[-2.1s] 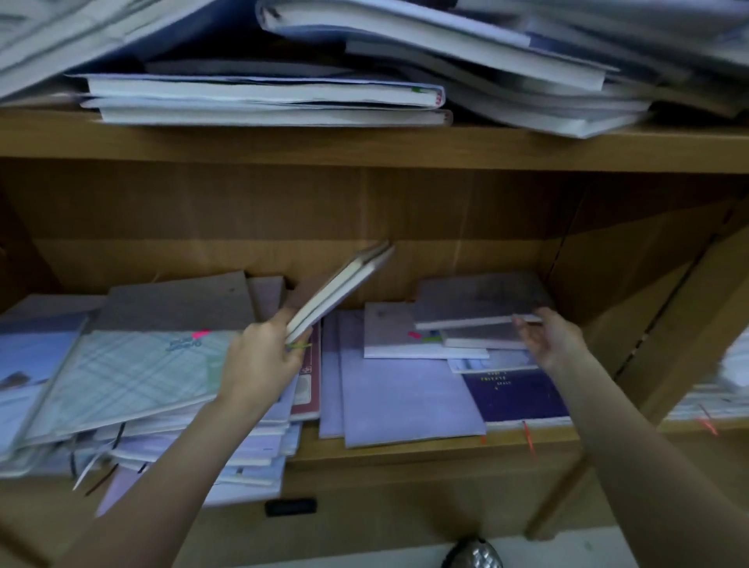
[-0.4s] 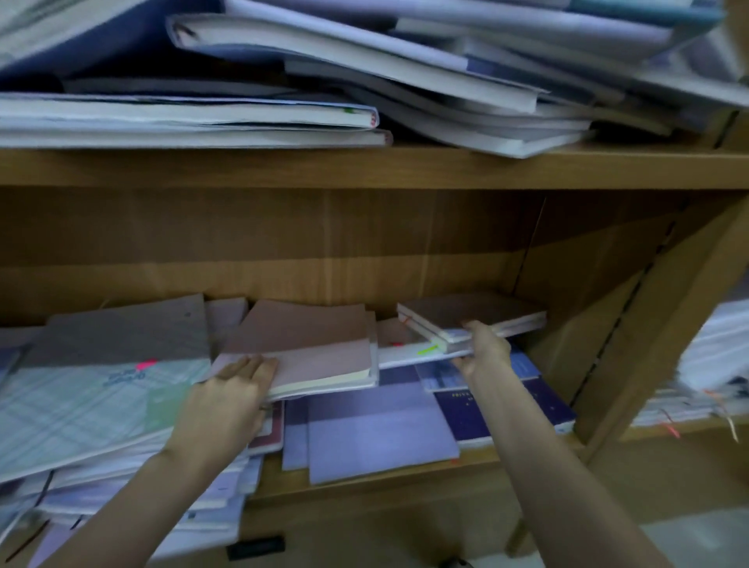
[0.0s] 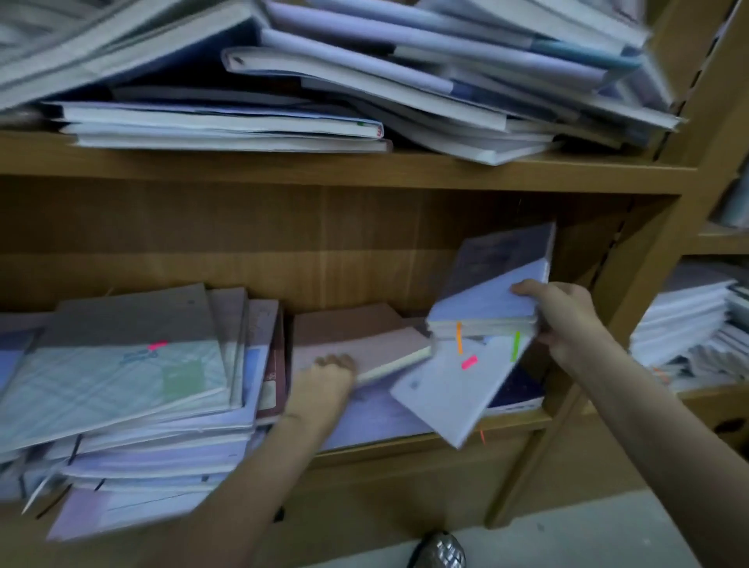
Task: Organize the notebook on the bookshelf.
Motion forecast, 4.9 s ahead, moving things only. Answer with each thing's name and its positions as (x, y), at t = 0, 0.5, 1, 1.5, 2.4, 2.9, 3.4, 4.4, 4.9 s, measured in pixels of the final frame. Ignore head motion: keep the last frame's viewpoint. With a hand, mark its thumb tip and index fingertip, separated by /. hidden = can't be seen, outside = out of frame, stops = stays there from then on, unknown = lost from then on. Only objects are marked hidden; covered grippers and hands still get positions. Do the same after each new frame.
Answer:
pink notebook: (355, 342) (358, 339) (364, 335) (364, 335) (364, 335) (364, 335) (364, 335) (371, 373) (360, 378)
bunch of small blue notebooks: (489, 299) (336, 330) (340, 374) (313, 380) (160, 342) outside outside stops
left hand: (338, 393)/(331, 373) (306, 318)/(343, 323) (293, 375)/(290, 380) (306, 381)/(305, 382) outside unknown
right hand: (510, 284)/(524, 291) (368, 367)/(369, 324) (379, 439)/(373, 354) (328, 365)/(342, 373) (167, 440)/(193, 306) outside outside (400, 390)/(421, 375) (406, 403)/(421, 383)

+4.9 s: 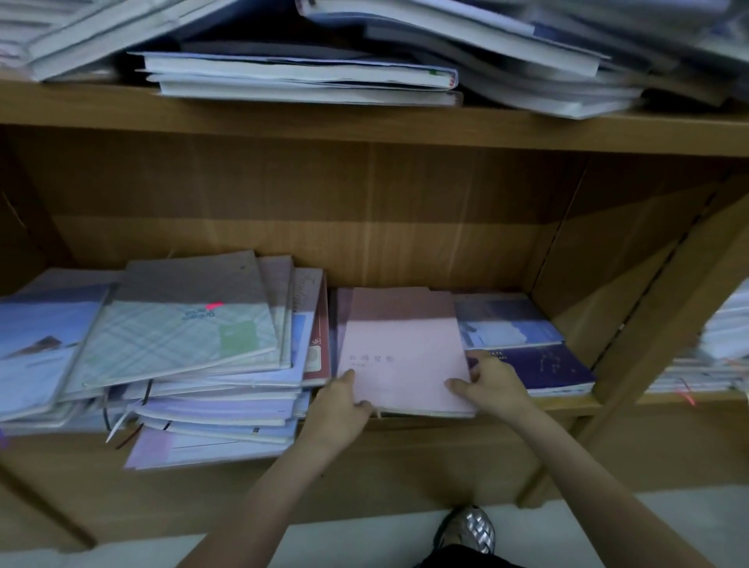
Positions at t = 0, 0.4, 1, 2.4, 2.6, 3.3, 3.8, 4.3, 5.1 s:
pink notebook: (404, 349) (399, 354) (407, 350) (471, 459) (471, 459) (471, 459) (471, 459) (394, 350) (374, 305)
small blue notebook with cloud cover: (503, 321) (503, 321) (496, 312) (376, 329) (332, 339) outside outside hidden hidden
left hand: (366, 398)/(354, 364) (369, 412)/(353, 377) (403, 375)/(408, 349) (328, 416)/(316, 344) (265, 453)/(199, 370) outside (236, 316)/(260, 279) (344, 408)/(334, 376) (353, 337)/(334, 358)
right hand: (448, 377)/(464, 359) (457, 386)/(452, 369) (482, 319)/(482, 313) (439, 377)/(441, 286) (417, 388)/(431, 293) outside (477, 198)/(449, 202) (449, 388)/(461, 370) (448, 364)/(447, 357)

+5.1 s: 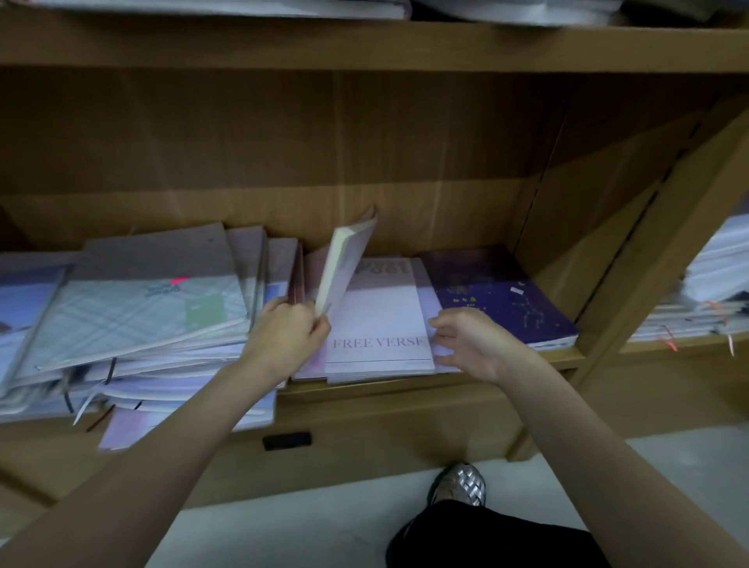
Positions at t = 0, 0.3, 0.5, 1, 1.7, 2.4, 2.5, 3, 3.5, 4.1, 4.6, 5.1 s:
pink notebook: (343, 267) (344, 266) (344, 265) (359, 288) (364, 307) (349, 273) (356, 292) (397, 311) (425, 306) (380, 317) (362, 305) (364, 301)
white Free Verse notebook: (374, 319) (373, 315) (373, 302) (440, 321) (443, 313) (403, 283) (422, 300) (470, 303) hidden hidden hidden hidden
lavender notebooks: (431, 310) (431, 310) (431, 310) (431, 310) (431, 310) (431, 310) (431, 310) (431, 310) (431, 310) (369, 351) (377, 361) (378, 356)
left hand: (326, 303)/(308, 326) (324, 306)/(312, 317) (322, 303)/(310, 313) (336, 322)/(329, 322) (362, 366)/(349, 323) (340, 316)/(344, 278) (358, 345)/(379, 300) (386, 383)/(378, 329) (370, 383)/(390, 328) (325, 369)/(324, 351) (325, 354)/(317, 335) (302, 358)/(304, 321)
right hand: (427, 324)/(426, 318) (404, 332)/(405, 332) (397, 306)/(393, 299) (487, 342)/(481, 340) (472, 334)/(473, 326) (452, 265)/(439, 262) (453, 289)/(441, 289) (443, 318)/(473, 316) (467, 344)/(477, 336) (434, 341)/(440, 318) (425, 345)/(430, 306) (424, 361)/(422, 312)

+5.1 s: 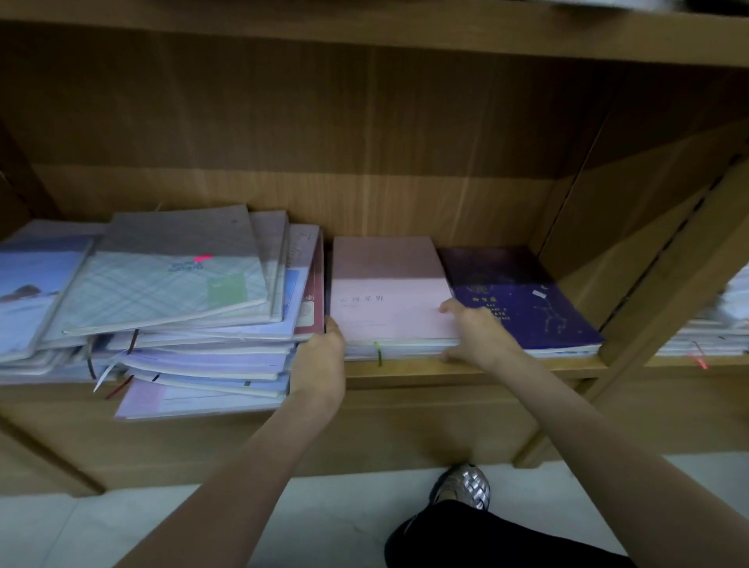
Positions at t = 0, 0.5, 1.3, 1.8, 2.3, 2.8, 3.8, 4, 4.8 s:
pink notebook: (390, 289) (396, 296) (393, 304) (366, 308) (222, 312) (222, 312) hidden hidden hidden
green plaid notebook: (170, 269) (170, 269) (170, 269) (170, 269) (174, 267) (294, 269) (381, 279) (381, 279) hidden
purple plaid Happy Smile notebooks: (272, 252) (272, 252) (272, 252) (272, 252) (272, 252) (272, 252) (237, 269) (236, 280) (372, 275)
left hand: (317, 345)/(322, 308) (305, 349)/(321, 305) (330, 368)/(324, 318) (277, 327)/(295, 315) (146, 300)/(104, 279) (200, 305)/(160, 279) (188, 285)/(197, 291) (195, 305)/(192, 310) (299, 341)/(324, 296)
right hand: (440, 358)/(441, 309) (436, 355)/(427, 307) (462, 352)/(458, 321) (431, 332)/(435, 298) (268, 285)/(281, 274) (349, 282)/(356, 273) (317, 284)/(316, 300) (299, 291)/(307, 304) (421, 294)/(431, 278)

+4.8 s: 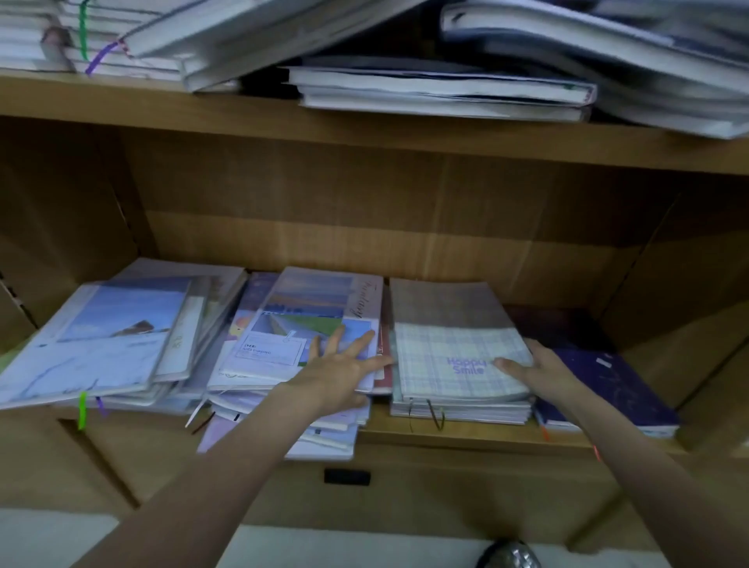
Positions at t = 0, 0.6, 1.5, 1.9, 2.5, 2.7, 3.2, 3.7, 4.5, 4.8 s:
purple plaid Happy Smile notebooks: (456, 340) (427, 356) (427, 356) (427, 356) (427, 356) (427, 356) (476, 415) (506, 412) (490, 406) (484, 401)
dark red notebook with white label: hidden hidden (312, 326) (363, 302) (485, 348) (484, 343) (460, 336) (464, 329) (458, 328) (452, 329)
notebook with road landscape cover: (307, 326) (310, 327) (277, 273) (285, 271) (312, 334) stops
Cloud diary notebook bunch: (246, 316) (246, 316) (276, 294) (286, 292) (248, 325) stops
left hand: (369, 393)/(394, 349) (306, 381)/(302, 333) (241, 328)/(228, 338) (252, 323)/(237, 338) (399, 403)/(400, 348) (415, 410)/(394, 341) (419, 392)/(408, 349) (411, 400)/(403, 349) (401, 397)/(396, 343) (398, 396)/(396, 351)
right hand: (490, 356)/(500, 340) (371, 386)/(373, 346) (343, 318)/(351, 326) (418, 305)/(415, 288) (554, 391)/(552, 374) (556, 373)/(550, 360) (514, 366)/(515, 354) (509, 410)/(508, 355) (507, 404)/(513, 348) (501, 416)/(507, 347)

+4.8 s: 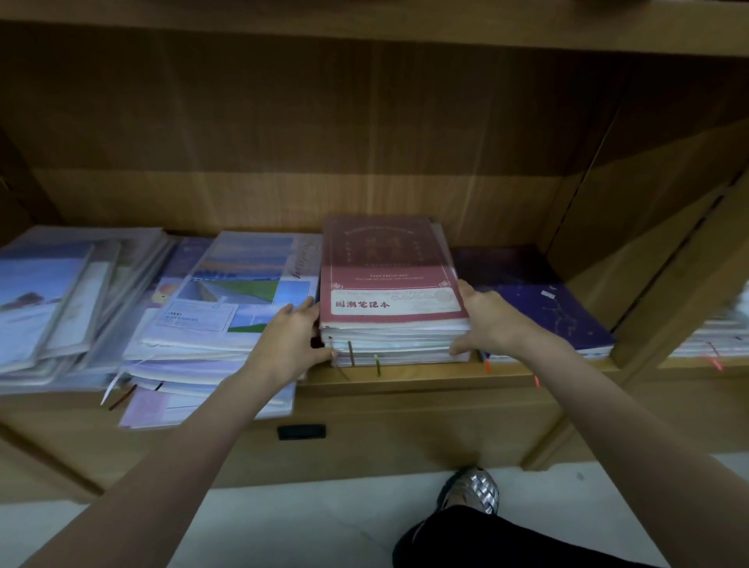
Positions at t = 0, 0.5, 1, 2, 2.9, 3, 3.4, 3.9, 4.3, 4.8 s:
notebook with road landscape cover: (238, 293) (238, 293) (238, 293) (237, 288) (225, 315) (226, 314) (223, 317) (320, 273) (273, 332) (221, 339)
Cloud diary notebook bunch: (170, 285) (170, 285) (170, 285) (170, 285) (170, 285) (170, 285) (168, 329) (220, 345) (193, 354) (210, 368)
left hand: (338, 346)/(334, 301) (340, 346)/(328, 278) (344, 329)/(341, 274) (188, 361)/(180, 296) (142, 379)/(146, 357) (129, 377)/(135, 355) (136, 381)/(141, 365) (106, 410)/(122, 380) (124, 388)/(141, 388) (112, 372)/(141, 384)
right hand: (443, 355)/(450, 286) (447, 354)/(438, 263) (433, 331)/(434, 273) (258, 346)/(270, 298) (249, 357)/(277, 330) (260, 330)/(289, 298) (263, 328)/(291, 311) (360, 249)/(345, 235) (322, 342)/(331, 312) (280, 363)/(264, 347)

